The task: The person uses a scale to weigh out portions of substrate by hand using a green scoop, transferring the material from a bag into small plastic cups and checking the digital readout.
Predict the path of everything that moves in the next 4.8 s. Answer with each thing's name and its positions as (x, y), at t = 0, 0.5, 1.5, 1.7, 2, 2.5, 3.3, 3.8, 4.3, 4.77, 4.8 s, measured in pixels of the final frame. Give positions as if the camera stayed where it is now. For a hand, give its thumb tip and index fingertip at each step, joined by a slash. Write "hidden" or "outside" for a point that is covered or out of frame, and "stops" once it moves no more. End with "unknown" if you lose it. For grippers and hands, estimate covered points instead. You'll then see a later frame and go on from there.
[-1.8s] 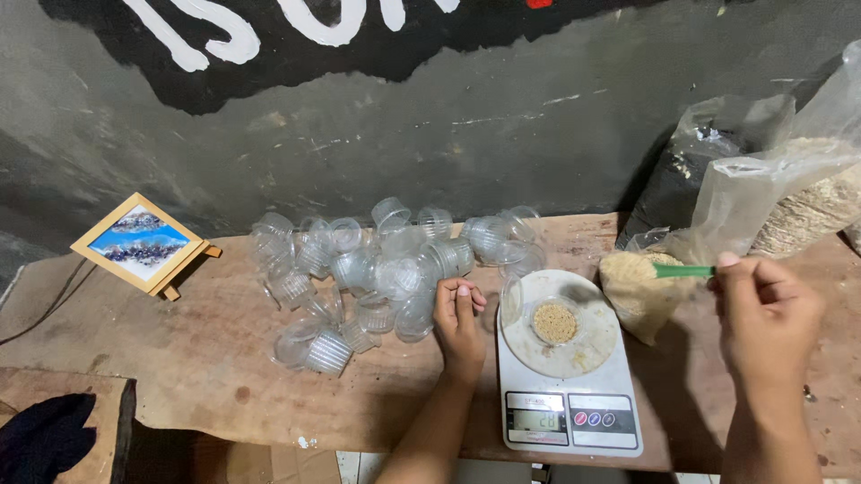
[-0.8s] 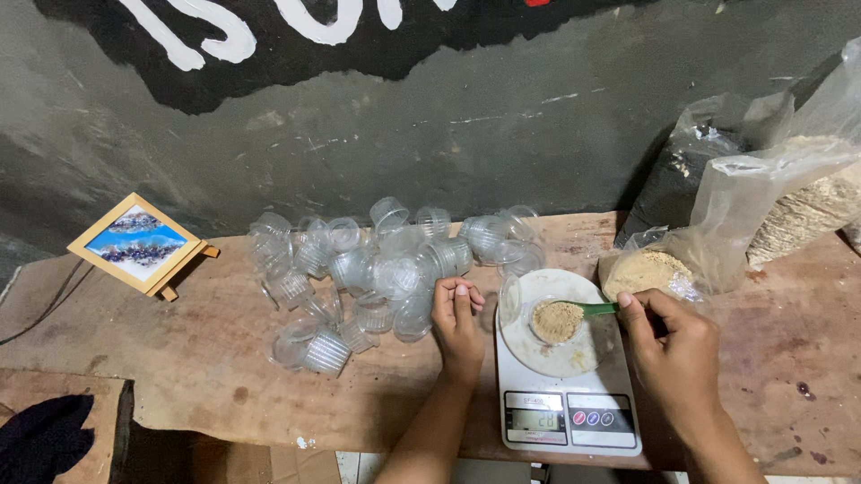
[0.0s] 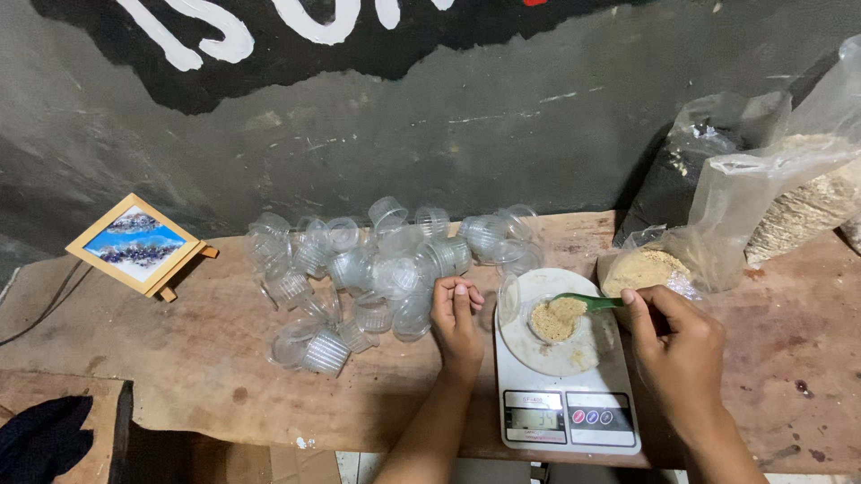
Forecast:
green plastic scoop: (595, 301) (599, 299) (595, 302) (595, 299) (590, 300) (604, 298) (581, 323) (595, 310) (585, 312) stops
right hand: (630, 297)/(629, 313) (643, 291)/(637, 314) (635, 299)/(632, 317) (636, 299)/(632, 317) (624, 309)/(623, 314) (649, 325)/(650, 332) (614, 327)/(619, 340) (627, 312)/(634, 337) (610, 313)/(624, 341) (607, 316)/(629, 349) (608, 316)/(627, 347)

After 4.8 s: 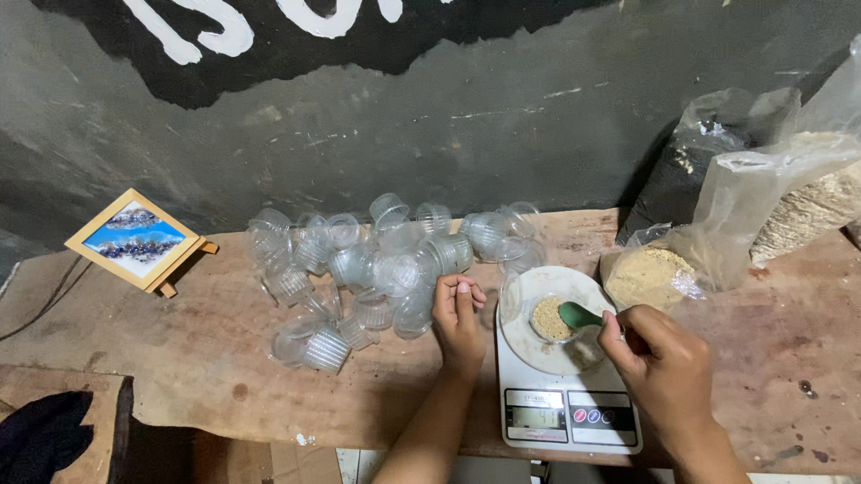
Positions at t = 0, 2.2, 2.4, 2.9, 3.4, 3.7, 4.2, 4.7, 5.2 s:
green plastic scoop: (588, 317) (736, 260) (669, 270) stops
clear plastic cup with hinged lid: (552, 319) (552, 319) (552, 319) (555, 320) (554, 319) (555, 319) (554, 315) (801, 318) (793, 292)
left hand: (462, 285)/(473, 287) (470, 291)/(476, 287) (484, 315)/(486, 282) (544, 339)/(554, 320) (554, 331)/(553, 322) (552, 330)/(551, 323) (558, 340)/(535, 312) (502, 307)/(498, 296) (495, 299)/(496, 295)
right hand: (611, 315)/(630, 347) (761, 246)/(766, 274) (688, 257)/(716, 282) (600, 322)/(590, 298) (556, 345)/(558, 312) (553, 342)/(558, 313) (544, 341)/(565, 327) (761, 317)/(810, 300) (767, 294)/(802, 280)

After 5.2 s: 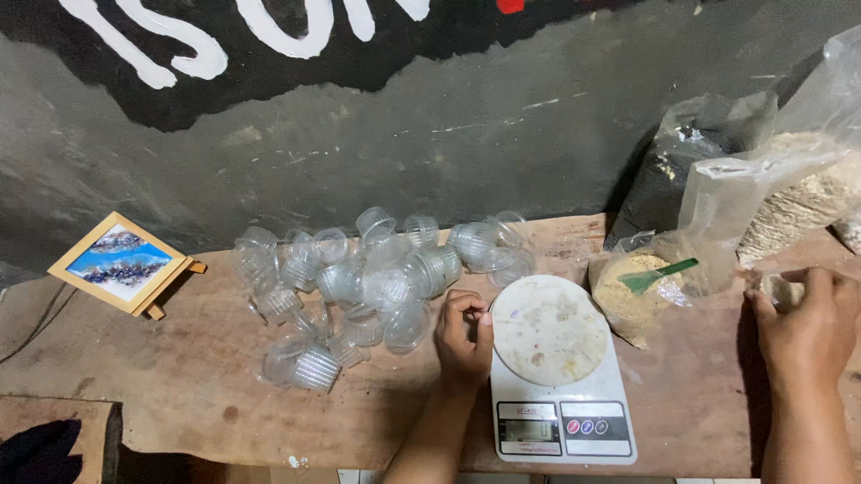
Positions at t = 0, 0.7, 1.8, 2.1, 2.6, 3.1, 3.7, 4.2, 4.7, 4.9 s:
clear plastic cup with hinged lid: (780, 293) (771, 276) stops
stack of clear plastic cups: (479, 245) (479, 245) (478, 244) (483, 223) (468, 313) (494, 319) (477, 317) (474, 331) (474, 323) (478, 330)
left hand: (482, 314)/(482, 310) (477, 315)/(480, 313) (467, 265)/(479, 214) (488, 250)/(464, 199) (475, 342)/(459, 290) (494, 354)/(478, 291) (447, 325)/(466, 296) (435, 329)/(493, 307) (442, 311)/(488, 302) (483, 352)/(471, 310)
right hand: (756, 296)/(790, 281) (755, 282)/(775, 273) (709, 338)/(687, 338) (700, 337)/(677, 337) (600, 354)/(585, 341) (573, 327)/(569, 293) (537, 346)/(527, 342) (527, 343)/(525, 339) (509, 354)/(495, 341) (505, 351)/(509, 353)

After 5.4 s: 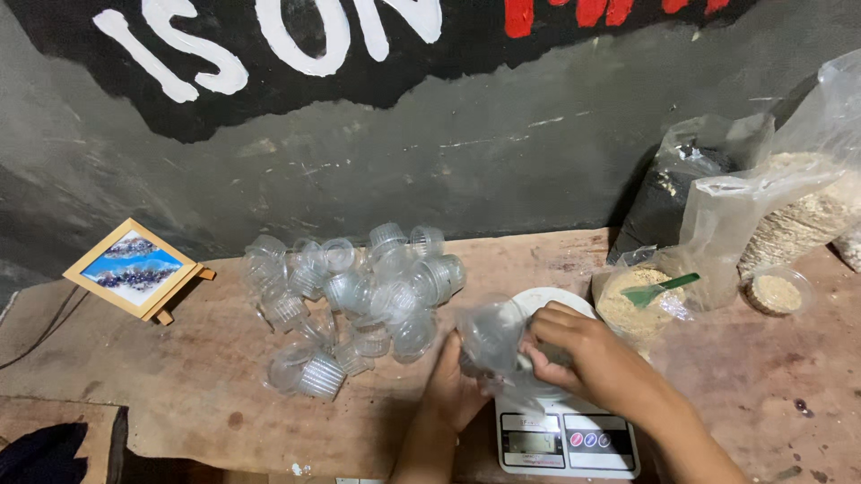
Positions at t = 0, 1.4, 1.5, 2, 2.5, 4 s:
stack of clear plastic cups: (490, 342) (473, 305) (477, 293) (486, 272) (489, 271) (480, 277)
clear plastic cup with hinged lid: hidden (531, 332) (546, 318) (576, 318) (544, 343) (533, 327)
left hand: (457, 323)/(497, 318) (475, 325)/(453, 286) (484, 318)/(451, 289) (501, 299)/(482, 279) (496, 299)/(473, 271) (532, 358)/(493, 304)
right hand: (521, 355)/(529, 357) (586, 324)/(579, 322) (594, 330)/(590, 326) (600, 353)/(608, 354) (569, 374)/(562, 360) (664, 279)/(671, 279)

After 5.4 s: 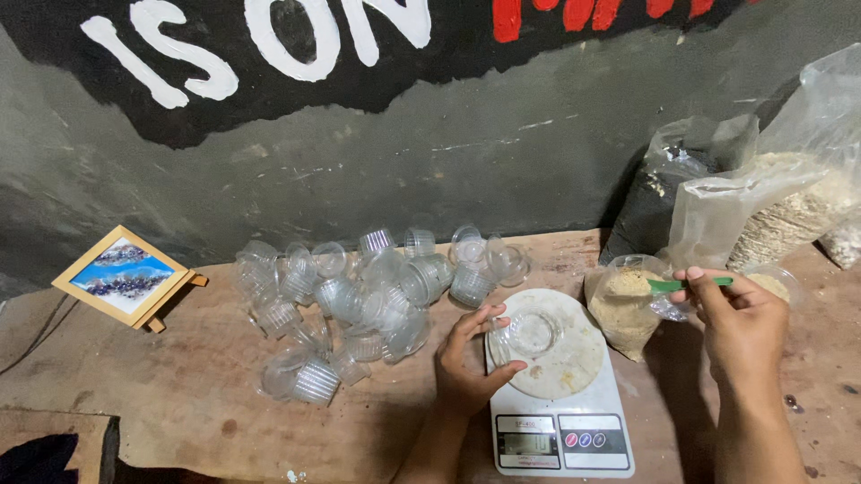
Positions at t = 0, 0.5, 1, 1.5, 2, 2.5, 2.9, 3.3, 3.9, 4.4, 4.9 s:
green plastic scoop: (666, 285) (664, 289) (648, 288) (646, 290) (653, 291) (643, 290) (632, 295) (626, 285) (623, 302) stops
clear plastic cup with hinged lid: (529, 335) (528, 336) (528, 335) (525, 336) (581, 347) stops
small plastic bag of tan substrate: (627, 311) (627, 311) (627, 311) (635, 316) (645, 316) (643, 314) (628, 313) (612, 297) stops
left hand: (526, 364)/(488, 310) (526, 365)/(488, 311) (525, 364)/(489, 311) (531, 379)/(480, 295) (506, 331)/(494, 288) (619, 285)/(584, 280) (577, 287)/(581, 287) (567, 278)/(570, 275) (569, 267)/(573, 282) (585, 273)/(591, 273) (574, 279)/(581, 265)
right hand: (694, 271)/(687, 274) (687, 277)/(678, 279) (651, 305)/(666, 290) (663, 319)/(677, 300) (690, 275)/(687, 285) (657, 287)/(657, 280) (661, 287)/(663, 289) (652, 286)/(655, 287) (635, 281)/(628, 288) (634, 269)/(633, 285) (646, 264)/(641, 274)

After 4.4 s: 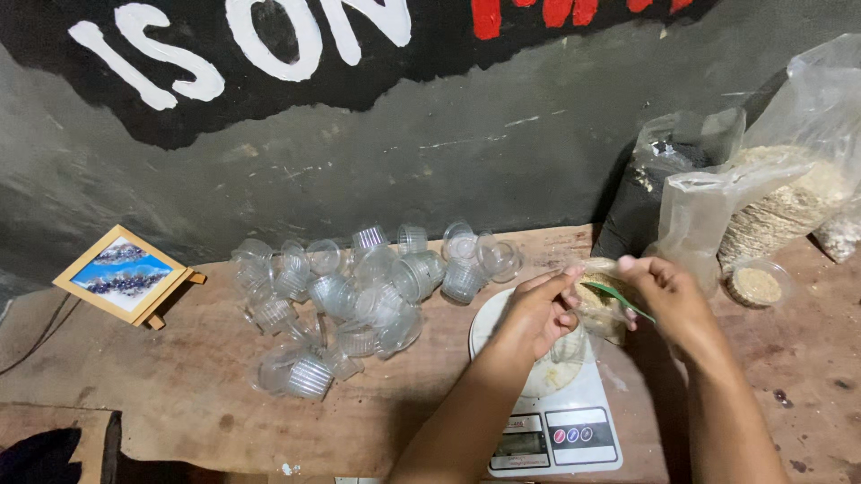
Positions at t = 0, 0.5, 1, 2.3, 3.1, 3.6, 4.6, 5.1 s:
green plastic scoop: (618, 297) (617, 300) (621, 297) (621, 297) (621, 297) (655, 281) (645, 285) (651, 282)
clear plastic cup with hinged lid: (568, 348) (568, 348) (568, 348) (525, 337) (509, 325) (505, 338) stops
left hand: (572, 269)/(580, 269) (563, 275)/(570, 261) (491, 287)/(499, 272) (507, 361)/(473, 305) (490, 352)/(444, 299) (488, 358)/(456, 314) (493, 355)/(463, 305) (494, 355)/(463, 305)
right hand: (623, 265)/(622, 281) (635, 260)/(629, 270) (718, 314)/(709, 302) (543, 363)/(541, 355) (635, 347)/(673, 317) (664, 286)/(656, 276) (685, 268)/(671, 269) (690, 266)/(679, 269)

